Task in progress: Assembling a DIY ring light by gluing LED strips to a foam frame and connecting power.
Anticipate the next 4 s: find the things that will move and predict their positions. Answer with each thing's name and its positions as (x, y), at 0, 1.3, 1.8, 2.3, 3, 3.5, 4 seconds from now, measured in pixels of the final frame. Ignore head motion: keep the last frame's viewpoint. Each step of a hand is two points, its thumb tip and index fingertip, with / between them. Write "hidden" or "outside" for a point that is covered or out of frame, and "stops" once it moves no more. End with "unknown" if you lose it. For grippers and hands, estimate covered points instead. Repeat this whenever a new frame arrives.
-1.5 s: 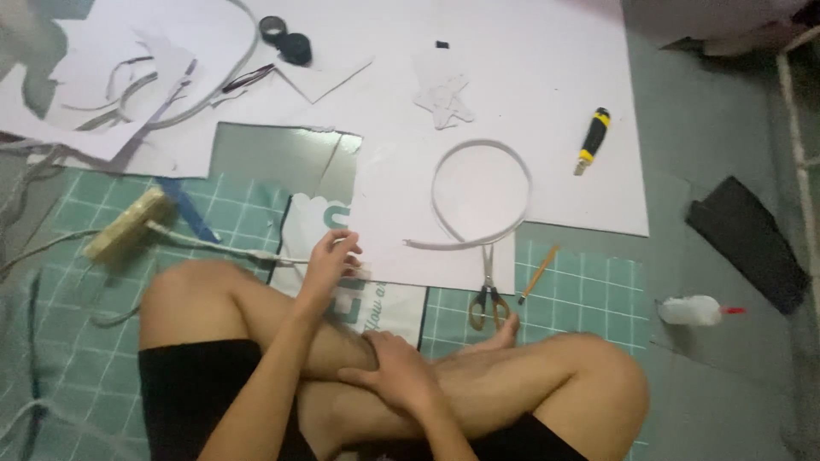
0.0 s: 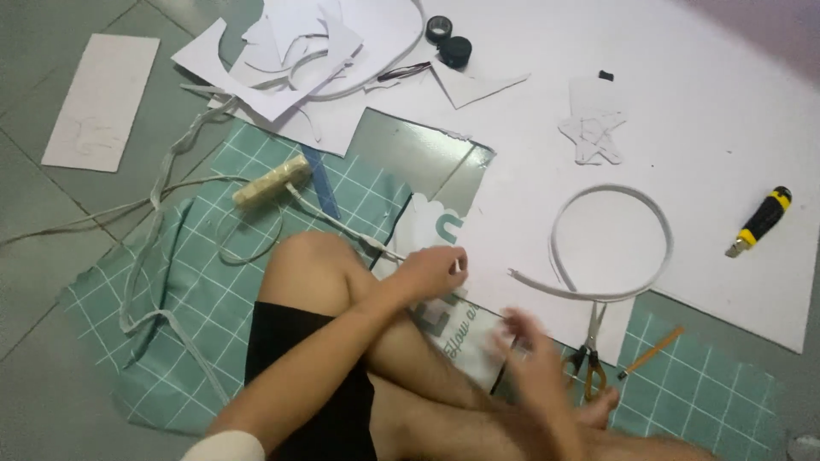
white foam piece with star drawing: (593, 125) (528, 191) (486, 233) (469, 246) (534, 272) (553, 276) (524, 271)
white strip coiled into a ring: (610, 242) (610, 242) (610, 242) (601, 243) (646, 192) stops
left hand: (460, 275)/(457, 270) (450, 206)/(454, 217) (447, 229)/(441, 229) (464, 272)/(448, 263) (488, 285)/(494, 273) (493, 303)/(520, 293) (487, 301)/(491, 296)
right hand: (492, 342)/(504, 313) (546, 235)/(595, 170) (562, 268)/(590, 246) (556, 277)/(559, 281) (565, 283)/(552, 272) (624, 293)/(569, 266) (560, 299)/(570, 280)

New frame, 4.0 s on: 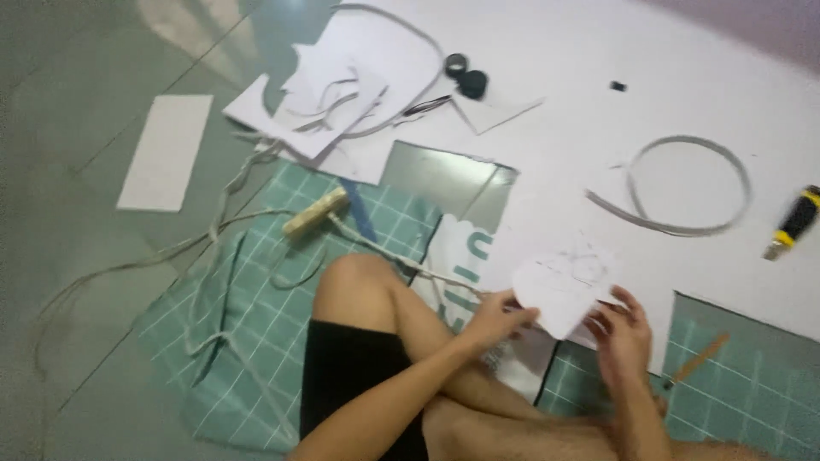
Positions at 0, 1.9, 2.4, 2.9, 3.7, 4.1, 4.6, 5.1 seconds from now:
white foam piece with star drawing: (566, 282) (612, 261) stops
long crinkled white LED strip: (205, 275) (431, 46) (713, 329) (728, 294) (688, 410) (678, 427) (646, 395) (565, 314)
left hand: (532, 314)/(535, 309) (329, 49)/(318, 17) (671, 291)/(680, 285) (678, 271)/(698, 265) (588, 432)/(637, 410) (511, 411)/(534, 385) (588, 419)/(586, 407) (524, 344)/(522, 327)
right hand: (606, 310)/(614, 289) (578, 312)/(575, 297) (665, 336)/(767, 325) (786, 363)/(713, 325) outside outside outside/(787, 312) (746, 320)/(705, 317)

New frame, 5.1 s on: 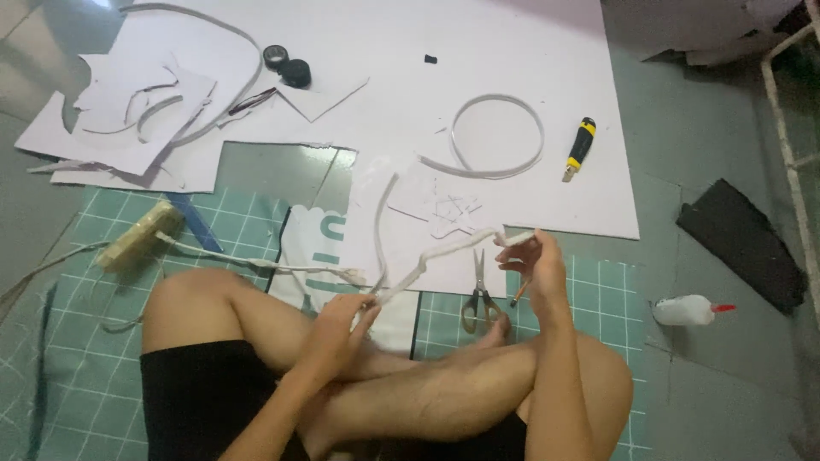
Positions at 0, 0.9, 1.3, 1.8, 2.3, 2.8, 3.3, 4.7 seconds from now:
long crinkled white LED strip: (413, 274) (383, 231) (377, 232) (375, 228) (367, 221) (379, 286) (381, 290) (386, 246)
left hand: (374, 312)/(374, 298) (374, 284)/(380, 282) (376, 286)/(378, 278) (382, 284)/(382, 272) (380, 283)/(377, 276) (377, 284)/(381, 276) (379, 279)/(386, 277) (363, 267)/(362, 267)
right hand: (538, 233)/(513, 241) (469, 235)/(478, 259) (469, 231)/(458, 243) (451, 242)/(448, 248) (426, 248)/(420, 248) (415, 261)/(407, 243) (416, 254)/(409, 240) (438, 249)/(433, 232)

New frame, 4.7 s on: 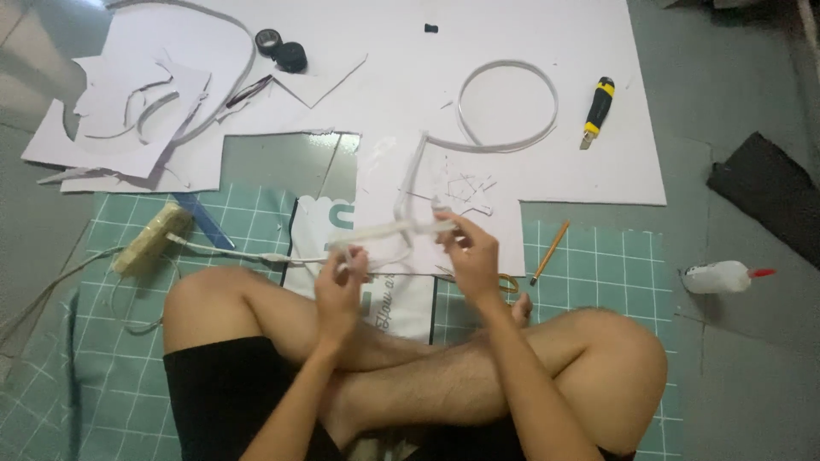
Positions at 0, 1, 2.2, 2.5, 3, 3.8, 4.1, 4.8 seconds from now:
long crinkled white LED strip: (387, 230) (391, 248) (208, 207) (209, 218) (217, 228) (237, 253) (253, 257) (272, 248)
left hand: (365, 254)/(365, 254) (346, 242)/(353, 249) (334, 221)/(312, 223) (321, 251)/(310, 231) (323, 250)/(317, 237) (323, 248)/(329, 236) (330, 242)/(337, 232) (350, 250)/(357, 242)
right hand: (441, 230)/(436, 213) (427, 230)/(422, 233) (427, 270)/(410, 277) (424, 274)/(407, 277) (415, 283)/(403, 286) (408, 282)/(399, 284) (408, 273)/(405, 244) (399, 274)/(401, 269)

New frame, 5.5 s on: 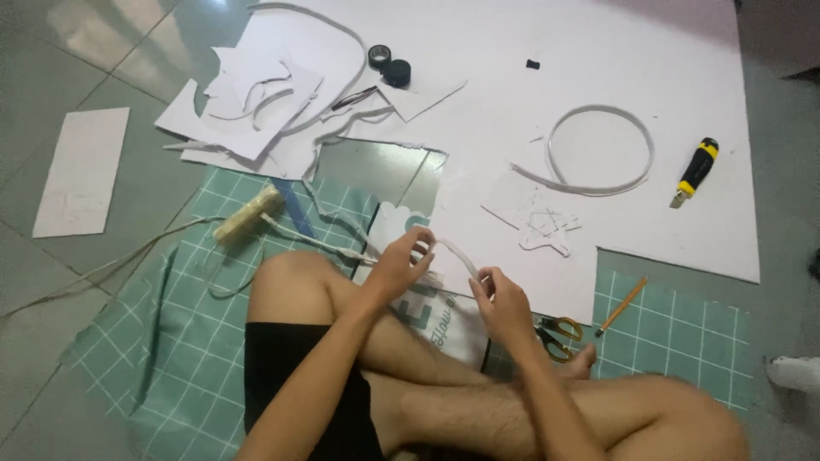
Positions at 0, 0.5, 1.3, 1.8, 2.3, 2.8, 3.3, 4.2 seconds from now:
long crinkled white LED strip: (365, 251) (366, 243) (381, 238) (381, 238) (378, 238) (378, 237) (400, 237) (427, 243)
left hand: (431, 258)/(435, 239) (432, 265)/(437, 240) (450, 264)/(443, 254) (448, 261)/(439, 252) (447, 255)/(437, 253) (448, 250)/(436, 250) (433, 234)/(426, 234) (421, 250)/(423, 238)
right hand: (471, 283)/(478, 281) (463, 290)/(476, 297) (493, 262)/(490, 272) (489, 269)/(491, 275) (478, 286)/(482, 282) (474, 298)/(479, 291) (500, 270)/(499, 266) (540, 270)/(552, 269)

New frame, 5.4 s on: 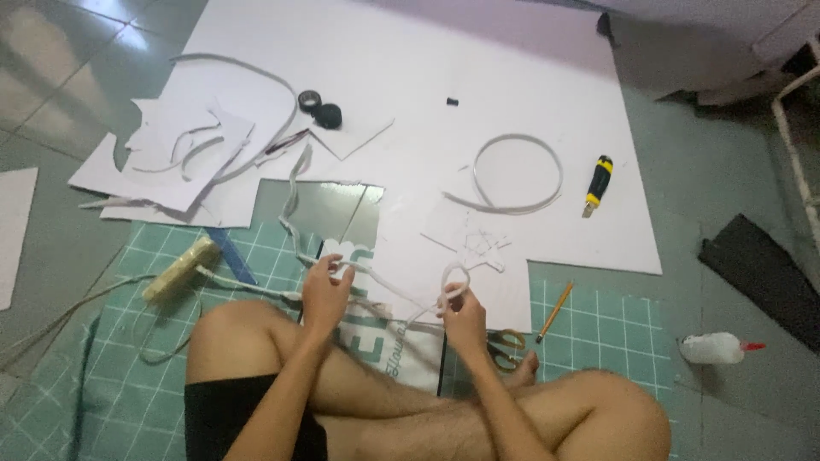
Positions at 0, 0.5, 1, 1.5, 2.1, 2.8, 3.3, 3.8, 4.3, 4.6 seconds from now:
long crinkled white LED strip: (369, 271) (367, 282) (363, 292) (356, 234) (352, 265) (211, 265) (232, 266) (250, 281) (247, 288) (247, 288)
left hand: (352, 269)/(342, 258) (356, 268)/(347, 274) (351, 275)/(342, 266) (347, 271)/(335, 239) (371, 271)/(368, 264) (178, 260)/(177, 261) (270, 250)/(273, 259) (337, 277)/(335, 274) (359, 279)/(357, 278) (360, 279)/(358, 275)
right hand: (443, 301)/(446, 293) (439, 297)/(446, 290) (436, 296)/(446, 281) (459, 274)/(449, 268) (451, 278)/(450, 262) (425, 302)/(433, 287) (575, 296)/(575, 312) (502, 277)/(521, 272) (479, 273)/(503, 272) (471, 267)/(488, 278)

